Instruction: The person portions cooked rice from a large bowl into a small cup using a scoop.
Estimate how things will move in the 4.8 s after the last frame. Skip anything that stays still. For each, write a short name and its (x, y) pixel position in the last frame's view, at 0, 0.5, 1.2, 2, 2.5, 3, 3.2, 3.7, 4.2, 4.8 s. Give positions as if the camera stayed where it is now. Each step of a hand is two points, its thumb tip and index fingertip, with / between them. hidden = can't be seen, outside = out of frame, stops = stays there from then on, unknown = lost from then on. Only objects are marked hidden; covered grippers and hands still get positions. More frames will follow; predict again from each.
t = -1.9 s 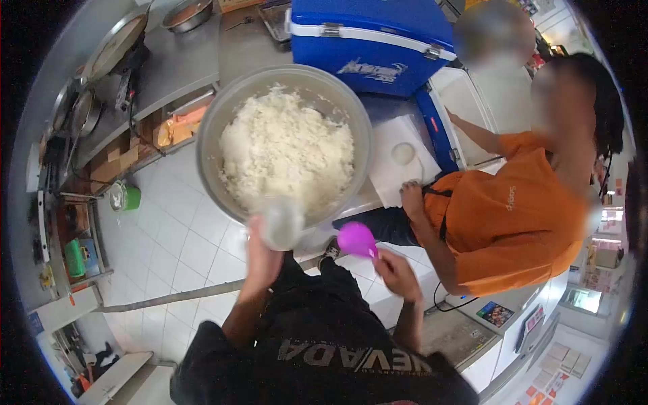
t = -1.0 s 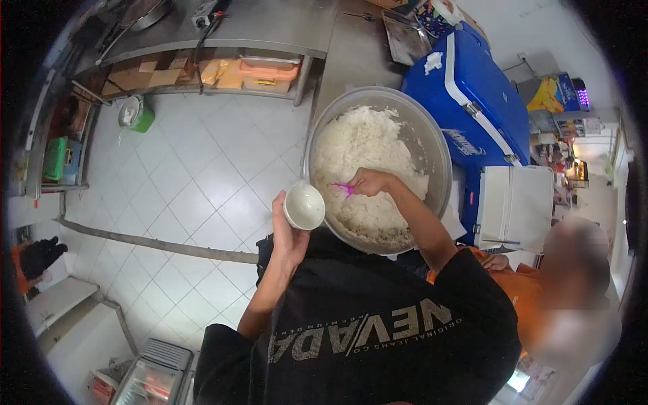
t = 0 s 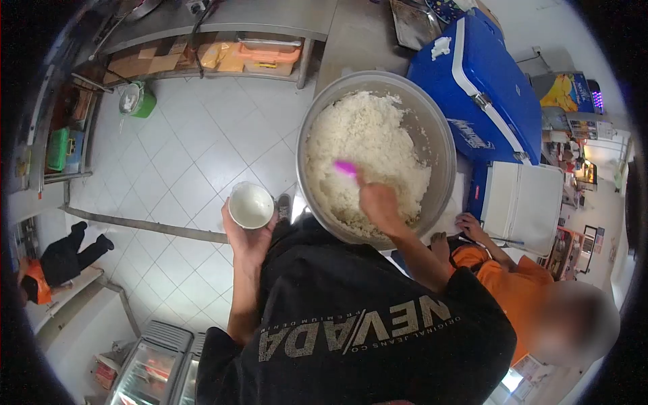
small white cup: (250, 207) (253, 208) (354, 167) (337, 155) (340, 171) (357, 167) (366, 175) (365, 185) (349, 182) (438, 257)
purple plastic rice scoop: (347, 168) (352, 203) (368, 159) (344, 209) (388, 181) (397, 180) (387, 185) (377, 186) (408, 243) (364, 311)
left hand: (230, 199)/(250, 190) (231, 199)/(253, 187) (343, 152)/(353, 152) (322, 135)/(342, 132) (326, 152)/(341, 150) (346, 149)/(363, 148) (356, 157)/(375, 158) (363, 167)/(378, 173) (332, 164)/(356, 162) (440, 242)/(444, 249)
right hand: (364, 188)/(365, 180) (364, 208)/(358, 210) (375, 184)/(376, 172) (357, 215)/(348, 215) (399, 197)/(391, 179) (399, 202)/(400, 184) (382, 208)/(381, 189) (382, 208)/(375, 199) (408, 264)/(427, 246) (361, 315)/(361, 317)

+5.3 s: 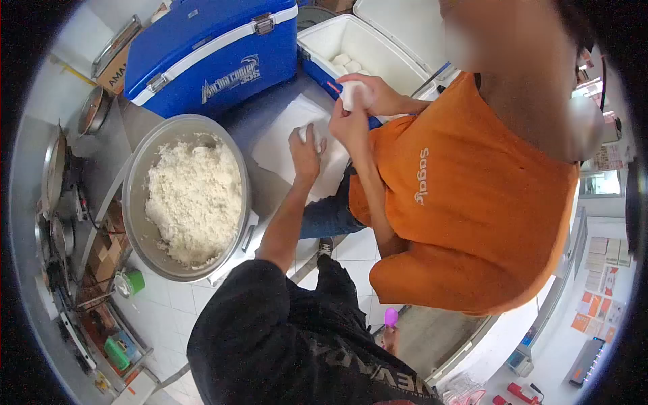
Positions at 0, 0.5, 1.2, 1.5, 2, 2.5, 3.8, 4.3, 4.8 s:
small white cup: (311, 138) (177, 292) (143, 300) (143, 298) (141, 290) (140, 290) (134, 294) (158, 219) (150, 218)
purple plastic rice scoop: (391, 319) (235, 263) (180, 175) (170, 225) (165, 182) (178, 243) (193, 241) (154, 211) (164, 193)
left hand: (320, 142)/(309, 123) (159, 299)/(170, 281) (132, 298)/(136, 288) (133, 297)/(138, 286) (131, 292)/(137, 279) (131, 291)/(135, 279) (124, 299)/(129, 283) (144, 221)/(155, 211) (139, 219)/(143, 208)
right hand: (386, 319)/(387, 320) (253, 276)/(246, 268) (184, 176)/(188, 174) (179, 228)/(171, 223) (168, 180)/(168, 183) (176, 243)/(195, 243) (198, 240)/(199, 244) (164, 229)/(163, 211) (175, 209)/(171, 194)

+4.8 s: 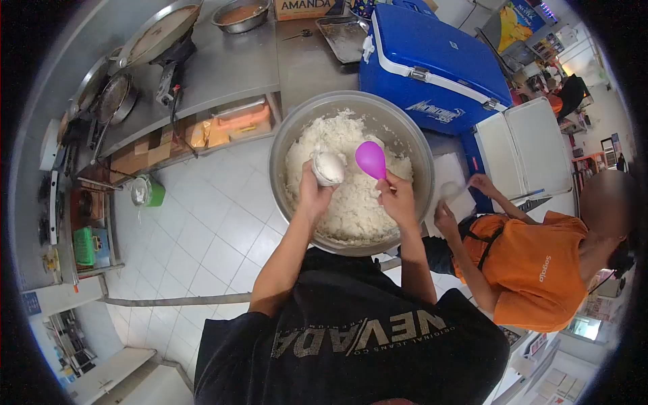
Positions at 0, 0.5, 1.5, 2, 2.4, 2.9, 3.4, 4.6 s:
small white cup: (328, 168) (331, 170) (341, 176) (334, 177) (329, 174) (334, 178) (313, 180) (454, 193)
purple plastic rice scoop: (373, 162) (372, 165) (352, 173) (355, 182) (380, 188) (347, 181) (380, 185) (432, 276)
left hand: (313, 160)/(326, 153) (314, 159)/(331, 153) (330, 159)/(343, 160) (326, 156)/(339, 158) (314, 157)/(330, 155) (321, 162)/(336, 160) (297, 167)/(314, 159) (457, 196)/(453, 183)
right hand: (379, 183)/(378, 167) (385, 186)/(387, 166) (355, 190)/(351, 181) (368, 206)/(364, 194) (384, 201)/(380, 191) (356, 193)/(346, 194) (389, 200)/(385, 190) (432, 289)/(437, 286)

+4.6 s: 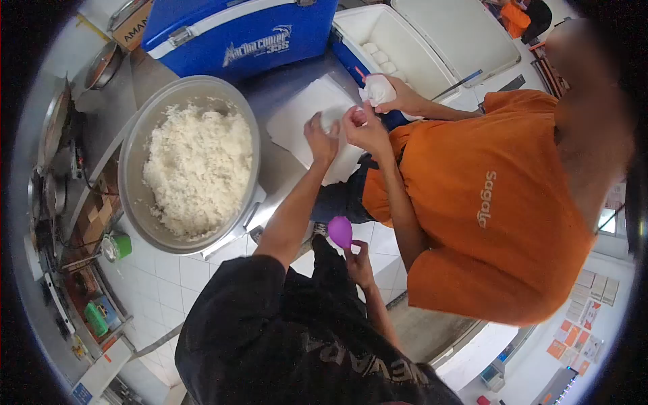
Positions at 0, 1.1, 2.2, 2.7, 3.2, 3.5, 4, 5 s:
small white cup: (328, 123) (133, 272) (134, 266) (128, 262) (130, 265) (134, 267) (130, 277) (149, 188)
purple plastic rice scoop: (341, 233) (151, 148) (140, 190) (156, 159) (154, 204) (176, 212) (161, 213) (150, 179)
left hand: (334, 124)/(321, 112) (122, 272)/(127, 260) (121, 262)/(128, 251) (117, 261)/(120, 252) (121, 265)/(122, 254) (124, 265)/(126, 255) (120, 280)/(123, 268) (135, 183)/(145, 171)
right hand: (346, 250)/(353, 243) (162, 149)/(165, 140) (148, 189)/(149, 184) (160, 153)/(161, 158) (157, 197)/(169, 192) (179, 204)/(183, 206) (164, 203)/(169, 202) (160, 203)/(161, 181)

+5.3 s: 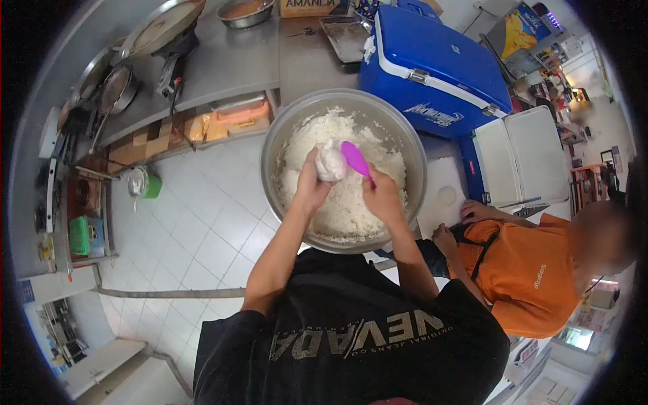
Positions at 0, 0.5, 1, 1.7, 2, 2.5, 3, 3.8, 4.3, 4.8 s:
small white cup: (329, 166) (332, 173) (331, 177) (336, 177) (332, 172) (314, 166) (259, 244) (279, 246) (276, 249) (270, 242)
purple plastic rice scoop: (356, 160) (344, 173) (361, 172) (364, 162) (368, 168) (366, 181) (353, 217) (375, 146) (363, 158) (359, 132)
left hand: (315, 149)/(332, 146) (322, 158)/(336, 157) (319, 162)/(334, 160) (323, 159)/(340, 158) (320, 158)/(336, 154) (297, 157)/(314, 147) (238, 235)/(256, 225) (258, 234)/(276, 227) (257, 237)/(277, 231) (247, 229)/(270, 224)
right hand: (370, 180)/(367, 160) (350, 192)/(344, 184) (374, 183)/(369, 183) (373, 181)/(367, 180) (373, 182)/(367, 186) (371, 195)/(378, 175) (366, 234)/(372, 230) (384, 151)/(385, 150) (372, 166)/(374, 167) (371, 133)/(374, 133)

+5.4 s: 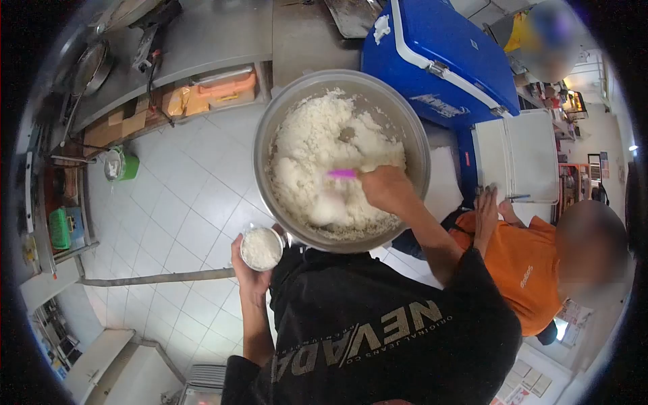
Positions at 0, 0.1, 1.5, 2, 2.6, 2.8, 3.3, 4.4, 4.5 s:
small white cup: (261, 249) (255, 252) (439, 226) (328, 251) (256, 231) (252, 232) (243, 240) (248, 237) (253, 237)
purple plastic rice scoop: (343, 173) (371, 166) (425, 284) (391, 235) (334, 216) (327, 216) (318, 200) (343, 178) (339, 183)
left hand: (239, 234)/(257, 225) (232, 240)/(252, 230) (446, 233)/(447, 220) (302, 237)/(334, 225) (225, 222)/(251, 207) (222, 226)/(247, 209) (213, 236)/(236, 219) (221, 232)/(242, 217) (224, 231)/(243, 216)
right hand: (374, 180)/(365, 168) (392, 189)/(387, 171) (426, 297)/(422, 292) (404, 258)/(404, 240) (361, 219)/(347, 213) (347, 216)/(342, 217) (343, 200)/(339, 201) (372, 188)/(359, 173) (367, 192)/(355, 180)

